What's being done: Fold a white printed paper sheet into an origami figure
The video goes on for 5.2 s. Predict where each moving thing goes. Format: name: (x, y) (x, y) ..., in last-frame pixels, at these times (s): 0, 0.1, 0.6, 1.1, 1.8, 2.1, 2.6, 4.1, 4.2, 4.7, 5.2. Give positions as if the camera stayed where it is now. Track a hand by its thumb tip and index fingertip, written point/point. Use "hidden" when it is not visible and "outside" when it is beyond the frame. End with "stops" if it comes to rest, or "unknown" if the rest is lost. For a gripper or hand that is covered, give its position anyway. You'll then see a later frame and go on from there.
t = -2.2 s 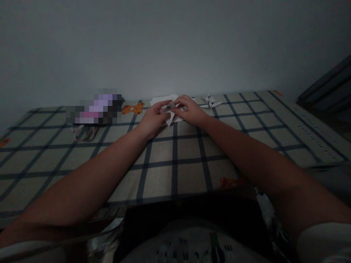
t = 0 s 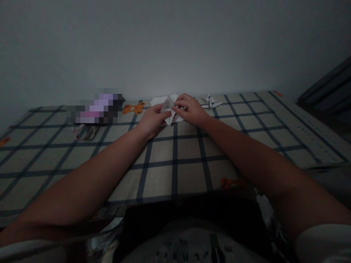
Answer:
partly folded white origami paper: (169, 111) (170, 110) (171, 111) (171, 114) (172, 119) (171, 120) (168, 120) (170, 109) stops
left hand: (174, 114)/(174, 109) (175, 114)/(175, 107) (174, 115)/(175, 108) (176, 115)/(176, 108) (176, 110)/(175, 107) (174, 108)/(172, 111) (173, 107)/(169, 111) (164, 98)/(169, 103) (165, 99)/(170, 104) (175, 112)/(174, 108) (173, 111)/(173, 109)
right hand: (172, 109)/(171, 109) (172, 108)/(172, 109) (173, 109)/(173, 108) (171, 109)/(173, 110) (170, 112)/(173, 114) (170, 113)/(172, 115) (169, 115)/(172, 117) (173, 104)/(172, 105) (173, 102)/(174, 106) (172, 106)/(174, 106) (172, 106)/(174, 110)

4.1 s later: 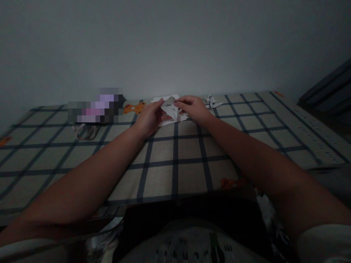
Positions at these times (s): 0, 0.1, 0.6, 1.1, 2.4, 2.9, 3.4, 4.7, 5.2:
partly folded white origami paper: (171, 109) (172, 107) (173, 111) (171, 110) (173, 116) (170, 110) (171, 110) (174, 103) (173, 107)
left hand: (165, 98)/(170, 103) (166, 99)/(171, 103) (176, 112)/(175, 108) (174, 111)/(173, 109) (178, 119)/(178, 116) (176, 107)/(173, 109) (174, 105)/(172, 107) (167, 99)/(172, 102) (174, 104)/(175, 107)

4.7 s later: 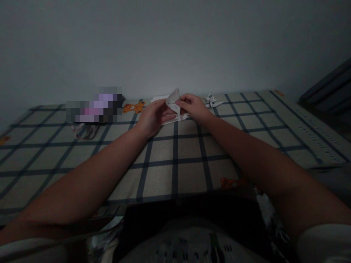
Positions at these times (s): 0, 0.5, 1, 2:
partly folded white origami paper: (173, 102) (173, 106) (172, 107) (175, 112)
left hand: (166, 98)/(172, 102) (174, 103)/(175, 107) (173, 103)/(173, 107) (176, 109)/(173, 112)

